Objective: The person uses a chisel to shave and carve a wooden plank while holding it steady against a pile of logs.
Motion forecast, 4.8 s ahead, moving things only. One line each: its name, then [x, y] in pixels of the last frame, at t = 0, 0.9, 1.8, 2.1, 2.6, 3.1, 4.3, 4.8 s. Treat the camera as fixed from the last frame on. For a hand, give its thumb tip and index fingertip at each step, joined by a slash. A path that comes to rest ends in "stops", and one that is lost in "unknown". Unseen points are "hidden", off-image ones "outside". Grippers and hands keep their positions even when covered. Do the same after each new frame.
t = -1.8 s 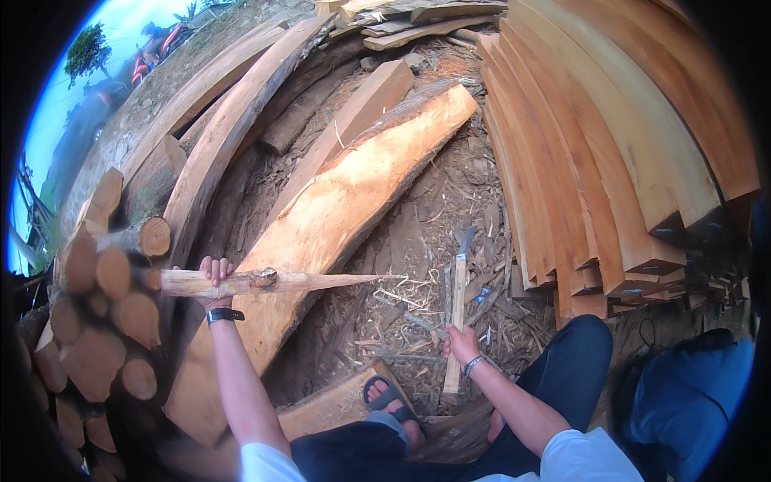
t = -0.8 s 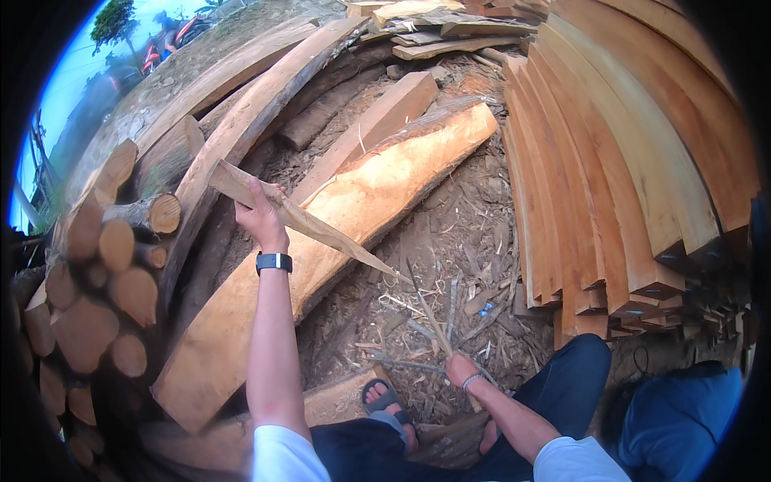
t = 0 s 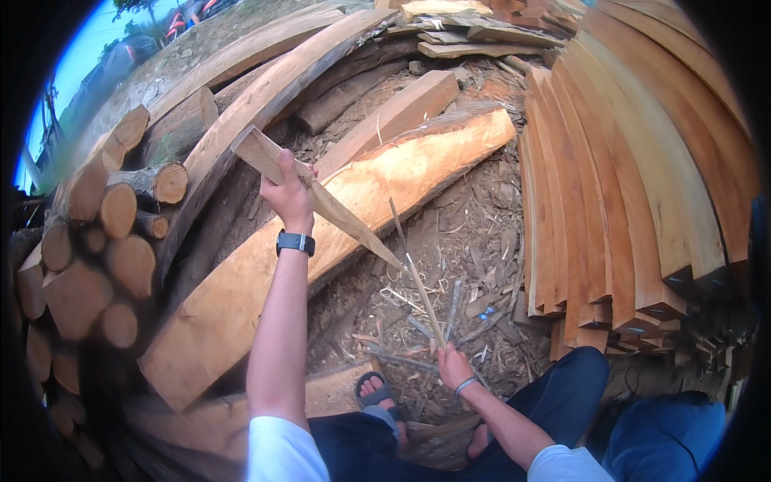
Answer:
tapered wooden stake: [317, 198] [337, 192] [328, 198] stops
long wooden-handled chisel: [428, 306] [438, 326] [436, 322] [439, 328] [437, 328] [438, 328] [444, 320] [447, 296]
left hand: [287, 148]/[293, 158] [314, 136]/[316, 146] [301, 141]/[305, 152] [307, 137]/[310, 148] [303, 140]/[306, 151] [308, 138]/[313, 149] stops
right hand: [442, 352]/[447, 356] [451, 355]/[458, 359] [449, 356]/[456, 359] [451, 362]/[459, 360] [450, 363]/[456, 367] [450, 356]/[453, 370] [453, 356]/[462, 362] [455, 347]/[462, 353]

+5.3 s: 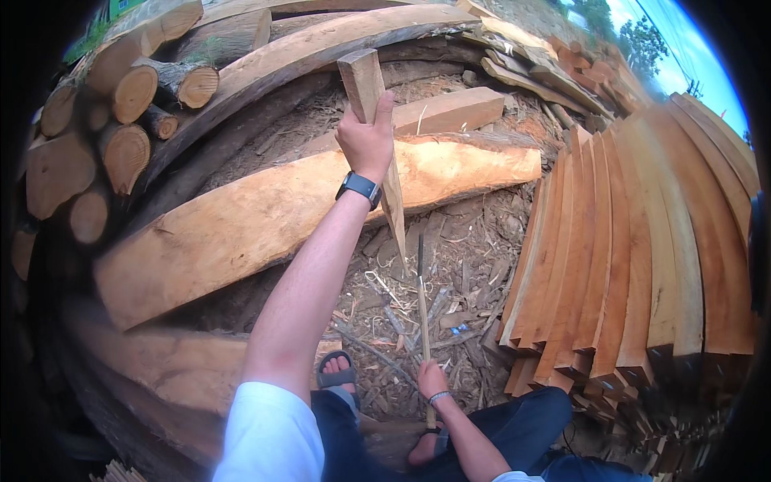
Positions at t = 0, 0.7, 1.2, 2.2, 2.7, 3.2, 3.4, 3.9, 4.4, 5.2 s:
tapered wooden stake: [387, 163] [379, 166] [383, 161] [392, 164] [380, 165] [363, 170] [374, 170] [378, 167] [377, 170] [384, 168]
long wooden-handled chisel: [425, 325] [420, 335] [413, 336] [420, 333] [413, 335] [403, 335] [409, 345] [408, 340] stops
left hand: [389, 95]/[375, 106] [372, 100]/[355, 99] [395, 104]/[359, 92] [397, 106]/[361, 105] [383, 104]/[345, 103] [360, 105]/[320, 103] [367, 103]/[328, 101] [373, 104]/[332, 99] [377, 104]/[338, 100] [385, 107]/[357, 100]
right hand: [421, 362]/[425, 369] [418, 366]/[422, 372] [412, 369]/[416, 378] [415, 366]/[419, 370] [412, 370]/[414, 376] [402, 371]/[409, 367] [405, 370]/[410, 370] [401, 368]/[406, 369] stops

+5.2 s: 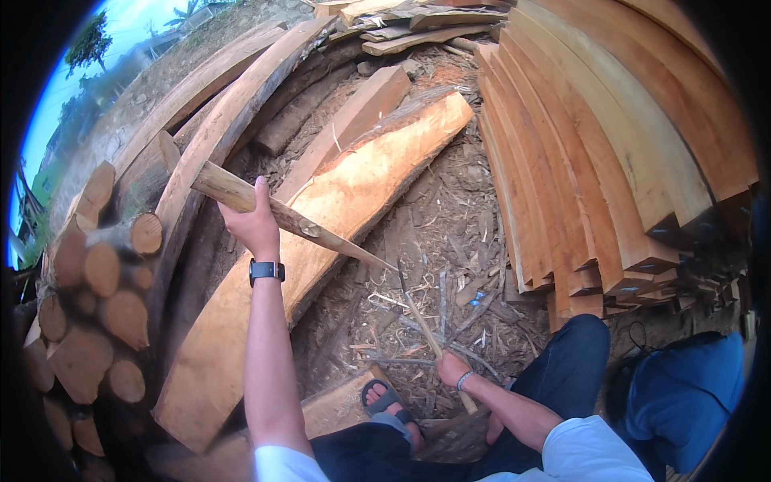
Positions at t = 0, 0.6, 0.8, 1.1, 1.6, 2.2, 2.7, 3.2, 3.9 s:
long wooden-handled chisel: [429, 335] [426, 331] [423, 323] [420, 321] [426, 331] [427, 331] [417, 328] [431, 338] [431, 340]
left hand: [259, 177]/[239, 186] [260, 178]/[240, 184] [258, 180]/[242, 187] [258, 182]/[242, 188] [259, 180]/[242, 186] [256, 181]/[238, 188] [253, 185]/[235, 191] [254, 183]/[236, 190] [245, 186]/[212, 204]

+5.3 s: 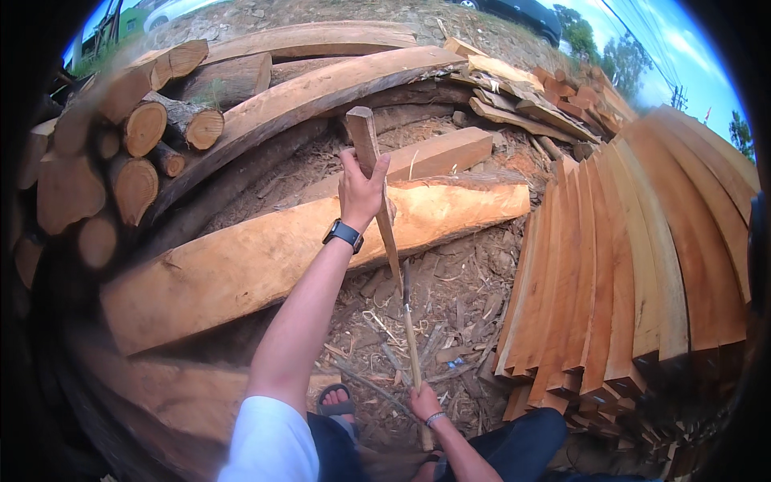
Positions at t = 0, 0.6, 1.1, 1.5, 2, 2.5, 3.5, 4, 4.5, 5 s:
right hand: [411, 388]/[419, 390] [411, 390]/[416, 394] [412, 387]/[418, 393] [413, 389]/[420, 395] [414, 383]/[419, 390] [417, 382]/[422, 388] [417, 382]/[422, 389] [421, 383]/[427, 390] [424, 380]/[425, 390] [432, 382]/[436, 389]

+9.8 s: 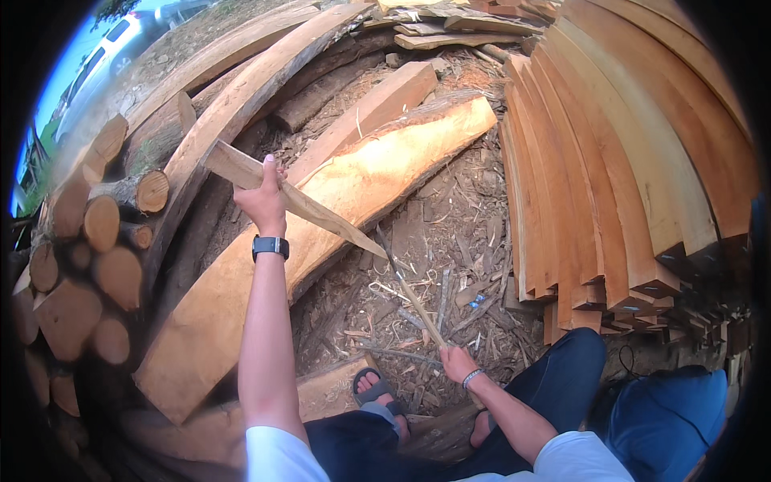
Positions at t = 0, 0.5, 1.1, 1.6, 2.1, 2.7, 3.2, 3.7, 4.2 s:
tapered wooden stake: [299, 204] [301, 213] [304, 210] [303, 210] [311, 206] [319, 201] [318, 197] [332, 190] [316, 191]
left hand: [272, 155]/[264, 165] [254, 163]/[251, 170] [261, 159]/[257, 165] [259, 159]/[258, 165] [273, 153]/[267, 160] [285, 145]/[263, 152] [293, 142]/[280, 151] [318, 136]/[296, 143] [310, 139]/[288, 146]
right hand: [442, 347]/[447, 357] [431, 351]/[435, 364] [430, 351]/[434, 362] [430, 352]/[435, 363] [429, 356]/[432, 356] [431, 350]/[435, 350] [433, 352]/[439, 351] [449, 345]/[457, 348] [450, 345]/[459, 347]

